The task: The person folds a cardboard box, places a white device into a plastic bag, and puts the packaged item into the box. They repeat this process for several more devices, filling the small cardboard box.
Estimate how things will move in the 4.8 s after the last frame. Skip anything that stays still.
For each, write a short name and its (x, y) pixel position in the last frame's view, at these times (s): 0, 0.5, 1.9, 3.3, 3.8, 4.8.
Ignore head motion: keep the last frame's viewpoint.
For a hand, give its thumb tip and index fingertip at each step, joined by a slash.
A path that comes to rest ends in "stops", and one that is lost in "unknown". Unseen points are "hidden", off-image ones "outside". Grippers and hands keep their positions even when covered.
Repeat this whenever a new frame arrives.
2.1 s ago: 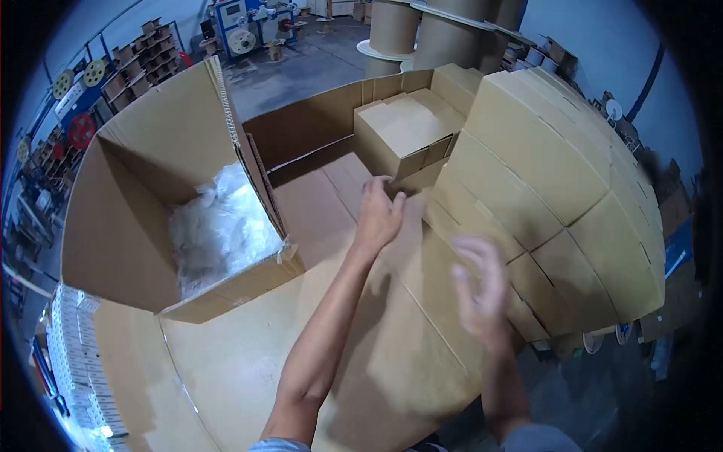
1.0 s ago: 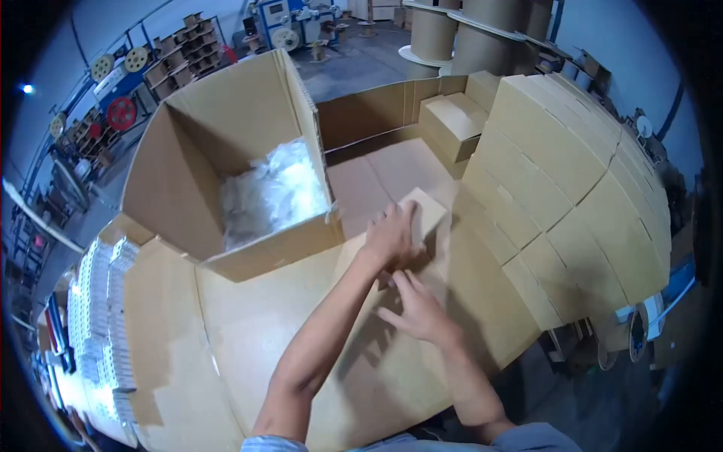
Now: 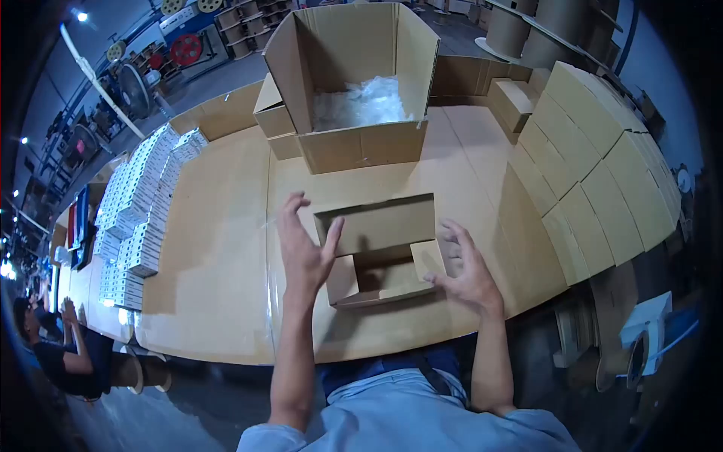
small brown cardboard box: (381, 258) (387, 245) (380, 163) stops
white square device with logo: hidden hidden hidden (281, 213) (436, 182) (436, 161)
left hand: (344, 223)/(311, 202) (338, 251)/(326, 232) (256, 266)/(245, 254) (282, 243)/(278, 229) (375, 87)/(367, 79) (360, 60)/(349, 55)
right hand: (425, 279)/(443, 223) (444, 249)/(438, 225) (413, 178)/(423, 144) (292, 230)/(286, 211) (438, 198)/(430, 191) (435, 181)/(428, 172)

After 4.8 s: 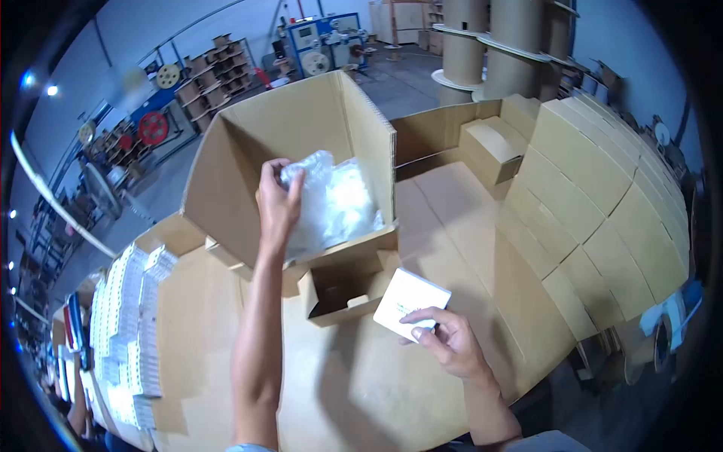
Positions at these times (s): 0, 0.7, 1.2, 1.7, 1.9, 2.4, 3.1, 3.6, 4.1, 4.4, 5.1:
white square device with logo: (411, 305) (368, 337) (372, 382) (382, 376) (378, 379) (382, 391) (383, 374) (384, 376) (396, 380) (407, 377) (389, 389)
clear plastic bag: (307, 181) (343, 365) (345, 384) (346, 411) (357, 414) (360, 418) (357, 396) (351, 399) (354, 412) (353, 411) (358, 402)
left hand: (301, 173)/(287, 167) (317, 356)/(323, 367) (308, 390)/(315, 397) (342, 424)/(332, 426) (352, 410)/(346, 409) (339, 400)/(331, 399) (319, 381)/(308, 365) (373, 415)/(337, 390) (373, 424)/(339, 400) (374, 422)/(337, 397) (376, 411)/(340, 390)
right hand: (413, 332)/(403, 321) (364, 359)/(367, 358) (366, 397)/(362, 383) (374, 405)/(381, 395) (374, 408)/(379, 396) (381, 416)/(383, 405) (374, 401)/(382, 391) (375, 404)/(382, 391) (410, 390)/(442, 361) (418, 387)/(452, 357) (403, 397)/(425, 364)

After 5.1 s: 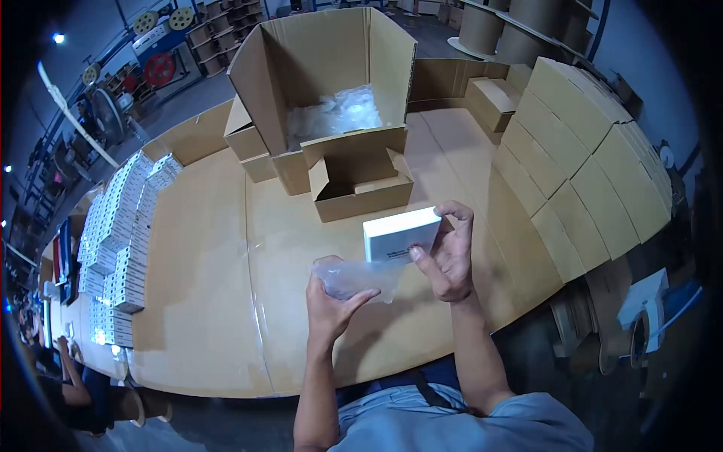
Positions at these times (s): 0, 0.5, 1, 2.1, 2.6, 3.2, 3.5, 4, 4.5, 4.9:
white square device with logo: (401, 237) (385, 236) (411, 230) (407, 230) (410, 222) (377, 252) (376, 255) (383, 279) (382, 269) (416, 238)
clear plastic bag: (359, 279) (354, 280) (351, 282) (349, 280) (348, 278) (353, 291) (358, 291) (363, 304) (349, 277) (351, 281)
left hand: (377, 291)/(342, 265) (375, 291)/(340, 265) (365, 285)/(339, 267) (360, 283)/(338, 267) (361, 284)/(339, 267) (351, 292)/(339, 278) (346, 285)/(335, 272) (344, 277)/(341, 282) (371, 303)/(338, 267) (367, 304)/(343, 278)
right hand: (413, 252)/(437, 206) (402, 247)/(410, 202) (425, 248)/(418, 250) (423, 245)/(417, 250) (414, 243)/(411, 238) (379, 267)/(383, 262) (378, 272)/(383, 266) (378, 298)/(387, 288) (376, 286)/(389, 281) (423, 258)/(417, 251)

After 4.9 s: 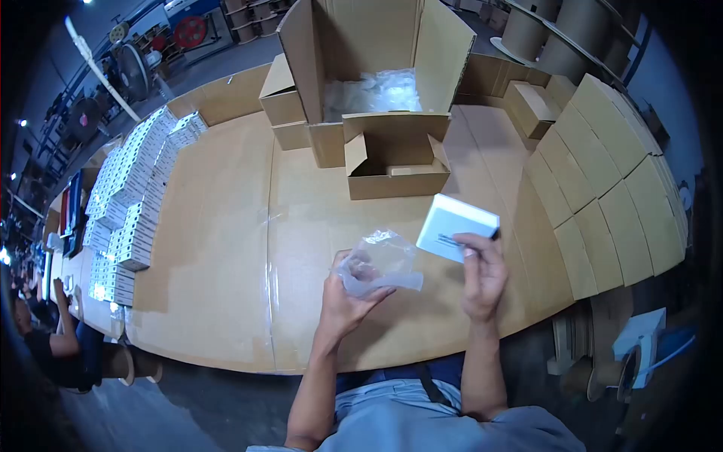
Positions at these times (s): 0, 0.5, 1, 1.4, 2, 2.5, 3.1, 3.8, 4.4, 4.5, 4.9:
white square device with logo: (456, 229) (382, 243) (375, 251) (380, 254) (380, 275) (384, 271) (383, 276) (375, 276) (379, 278) (381, 275) (408, 153)
clear plastic bag: (380, 264) (384, 273) (380, 278) (377, 270) (377, 272) (382, 269) (382, 275) (376, 272) (377, 279) (380, 276) (409, 149)
left hand: (393, 290)/(371, 259) (398, 291)/(374, 254) (353, 270)/(365, 257) (345, 264)/(354, 249) (350, 262)/(365, 244) (356, 267)/(364, 254) (362, 269)/(369, 270) (341, 260)/(356, 266) (370, 285)/(369, 272) (369, 281)/(369, 268) (383, 211)/(388, 188)
right hand: (460, 250)/(455, 243) (415, 258)/(399, 245) (405, 271)/(394, 239) (402, 260)/(400, 242) (411, 261)/(402, 256) (413, 247)/(407, 248) (403, 266)/(400, 266) (401, 286)/(391, 277) (399, 282)/(392, 263) (403, 284)/(394, 263) (426, 171)/(435, 173)

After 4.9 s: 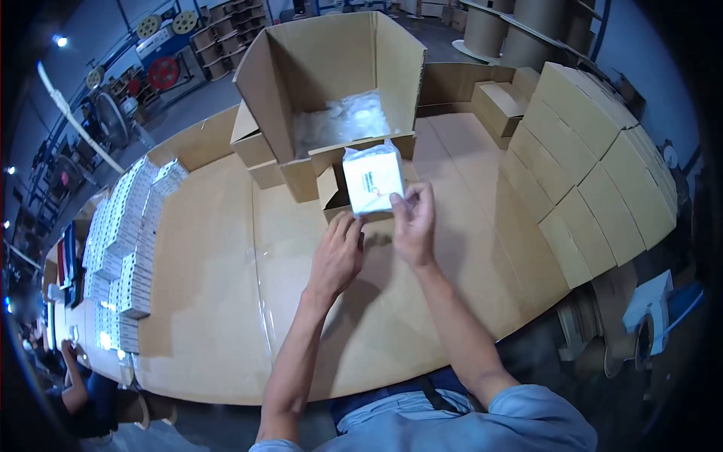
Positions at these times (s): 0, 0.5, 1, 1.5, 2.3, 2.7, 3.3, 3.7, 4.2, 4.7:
white square device with logo: (374, 181) (401, 169) (404, 172) (406, 178) stops
clear plastic bag: (374, 176) (400, 166) (403, 170) (405, 177) stops
white square device with logo: hidden hidden hidden hidden (119, 253) (182, 263) (428, 228) (460, 219) (467, 192) (381, 235)
clear plastic bag: hidden hidden hidden hidden hidden hidden hidden (338, 120) (346, 84) (354, 261)
left hand: (359, 239)/(360, 216) (357, 225)/(356, 200) (363, 229)/(358, 203) (271, 274)/(263, 247) (115, 261)/(110, 251) (186, 284)/(178, 276) (349, 115)/(353, 110) (345, 135)/(341, 126) (347, 81)/(336, 83) (345, 257)/(338, 270)
right hand: (393, 196)/(403, 196) (407, 188)/(411, 174) (410, 178)/(415, 168) (415, 179)/(419, 177) (357, 189)/(368, 155) (254, 284)/(248, 256) (430, 243)/(422, 237) (462, 230)/(454, 226) (463, 212)/(460, 203) (371, 265)/(369, 260)

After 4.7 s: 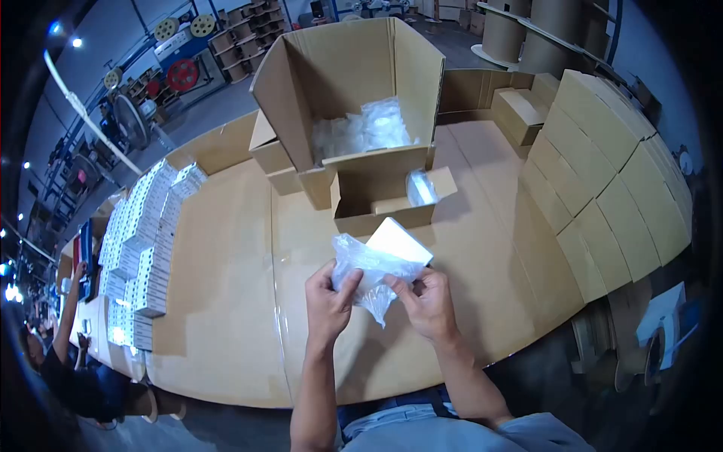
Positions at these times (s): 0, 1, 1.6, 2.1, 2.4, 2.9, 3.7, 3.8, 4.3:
white square device with logo: (398, 249) (407, 293) (411, 305) (407, 315) (407, 303) (415, 293) (428, 277) (403, 286) (388, 309)
clear plastic bag: (371, 273) (372, 316) (384, 330) (378, 326) (380, 323) (383, 301) (381, 334) (381, 336) (374, 335)
left hand: (361, 270)/(354, 282) (354, 311)/(346, 291) (373, 329)/(364, 316) (370, 312)/(376, 282) (361, 294)/(355, 269) (375, 329)/(359, 318) (384, 341)/(372, 327) (386, 341)/(374, 327) (380, 338)/(368, 321)
right hand: (386, 279)/(386, 273) (395, 328)/(402, 320) (401, 333)/(411, 327) (403, 342)/(408, 330) (396, 322)/(403, 321) (409, 308)/(404, 318) (435, 303)/(477, 266) (416, 310)/(453, 281) (409, 308)/(425, 287)

